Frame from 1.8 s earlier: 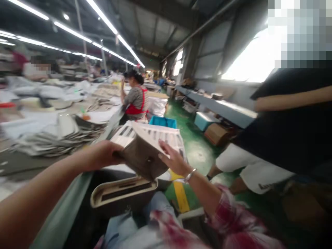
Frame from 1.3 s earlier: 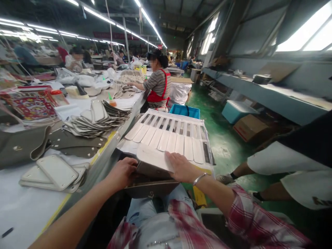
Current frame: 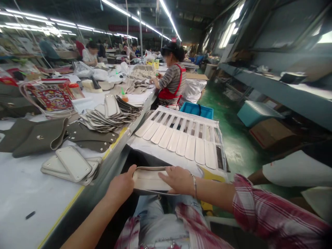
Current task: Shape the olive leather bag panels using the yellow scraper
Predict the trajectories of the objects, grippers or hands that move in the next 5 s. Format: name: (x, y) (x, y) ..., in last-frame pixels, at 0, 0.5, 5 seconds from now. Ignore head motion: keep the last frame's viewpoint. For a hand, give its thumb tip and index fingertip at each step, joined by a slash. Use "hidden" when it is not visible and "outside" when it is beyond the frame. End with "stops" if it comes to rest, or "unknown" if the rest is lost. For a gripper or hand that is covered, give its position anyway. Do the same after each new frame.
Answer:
olive leather bag piece with cream base: (153, 181) (158, 182) (163, 182)
left hand: (130, 179)/(134, 166) (149, 181)/(145, 181) (137, 178)/(134, 184)
right hand: (169, 194)/(160, 174) (170, 196)/(160, 175) (192, 175)/(192, 184)

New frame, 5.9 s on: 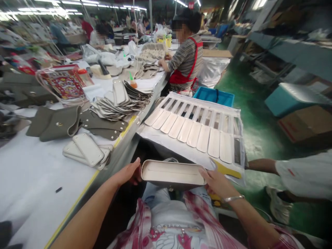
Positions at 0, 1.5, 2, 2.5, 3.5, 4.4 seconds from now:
left hand: (141, 160)/(144, 175) (137, 162)/(142, 175) (147, 167)/(143, 177) (148, 167)/(143, 176) (149, 167)/(144, 177) (168, 173)/(166, 174)
right hand: (201, 170)/(205, 184) (204, 177)/(205, 182) (207, 180)/(206, 184) (204, 175)/(206, 185) (203, 173)/(208, 186) (201, 171)/(207, 185)

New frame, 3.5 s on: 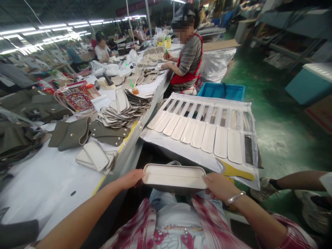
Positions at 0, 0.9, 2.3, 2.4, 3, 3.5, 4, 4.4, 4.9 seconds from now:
olive leather bag piece with cream base: (174, 178) (175, 177) (176, 180) (173, 185) (171, 178) (170, 178) (178, 183) (179, 183) (173, 180)
left hand: (146, 171)/(143, 180) (165, 176)/(164, 177) (168, 181)/(166, 165) (151, 172)/(148, 169) (149, 172)/(145, 174) (159, 168)/(158, 165) (185, 176)/(195, 173) (179, 175)/(190, 170) (165, 172)/(176, 169)
right hand: (202, 176)/(207, 189) (200, 174)/(207, 188) (200, 180)/(208, 186) (201, 179)/(209, 186) (198, 177)/(205, 182) (198, 176)/(206, 180) (199, 176)/(194, 171) (196, 172)/(195, 172) (180, 170)/(175, 169)

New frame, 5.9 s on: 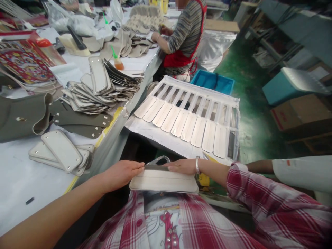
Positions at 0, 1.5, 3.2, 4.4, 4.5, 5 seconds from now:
olive leather bag piece with cream base: (164, 180) (159, 182) (153, 175) (155, 176) (158, 181) (153, 177)
left hand: (137, 174)/(146, 170) (179, 190)/(177, 191) (136, 183)/(134, 183) (127, 184)/(130, 179) (131, 186)/(136, 175) (178, 189)/(180, 168)
right hand: (165, 169)/(159, 165) (190, 189)/(195, 202) (155, 178)/(148, 188) (135, 176)/(126, 192) (142, 180)/(131, 203) (218, 174)/(220, 171)

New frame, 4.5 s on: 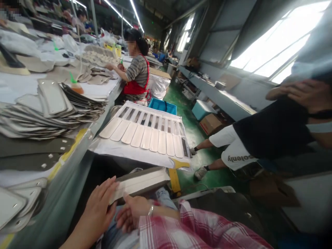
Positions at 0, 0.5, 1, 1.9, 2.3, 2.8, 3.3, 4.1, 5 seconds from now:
olive leather bag piece with cream base: (140, 184) (133, 187) (138, 184) (146, 181) (144, 181) (140, 185) (141, 186) (142, 186) (149, 185)
yellow scraper: (179, 164) (179, 165) (175, 165) (173, 174) (167, 173) (169, 173) (169, 173) (168, 177) (180, 180)
left hand: (113, 200)/(118, 186) (157, 189)/(155, 170) (162, 185)/(158, 167) (166, 163)/(165, 166) (159, 153)/(166, 169) (160, 162)/(159, 173) (161, 166)/(162, 173) (161, 167)/(158, 174) (167, 169)/(166, 170)
right hand: (124, 192)/(115, 221) (181, 167)/(181, 165) (180, 170)/(178, 160) (176, 171)/(177, 171) (160, 159)/(164, 164) (157, 162)/(160, 166) (157, 165)/(159, 169) (158, 166)/(159, 168) (181, 166)/(180, 177)

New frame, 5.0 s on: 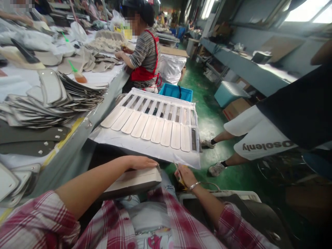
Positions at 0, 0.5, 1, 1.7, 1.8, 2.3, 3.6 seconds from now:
olive leather bag piece with cream base: (132, 181) (136, 183) (136, 181) (121, 182) (120, 182) (117, 180) (115, 182)
yellow scraper: (181, 177) (180, 186) (178, 197) (170, 185) (168, 184) (163, 181) (160, 182)
left hand: (156, 165)/(158, 166) (155, 168)/(159, 167) (155, 167)/(161, 168) (155, 185)/(161, 159) (154, 185)/(161, 159) (148, 188)/(159, 159) (151, 185)/(151, 162)

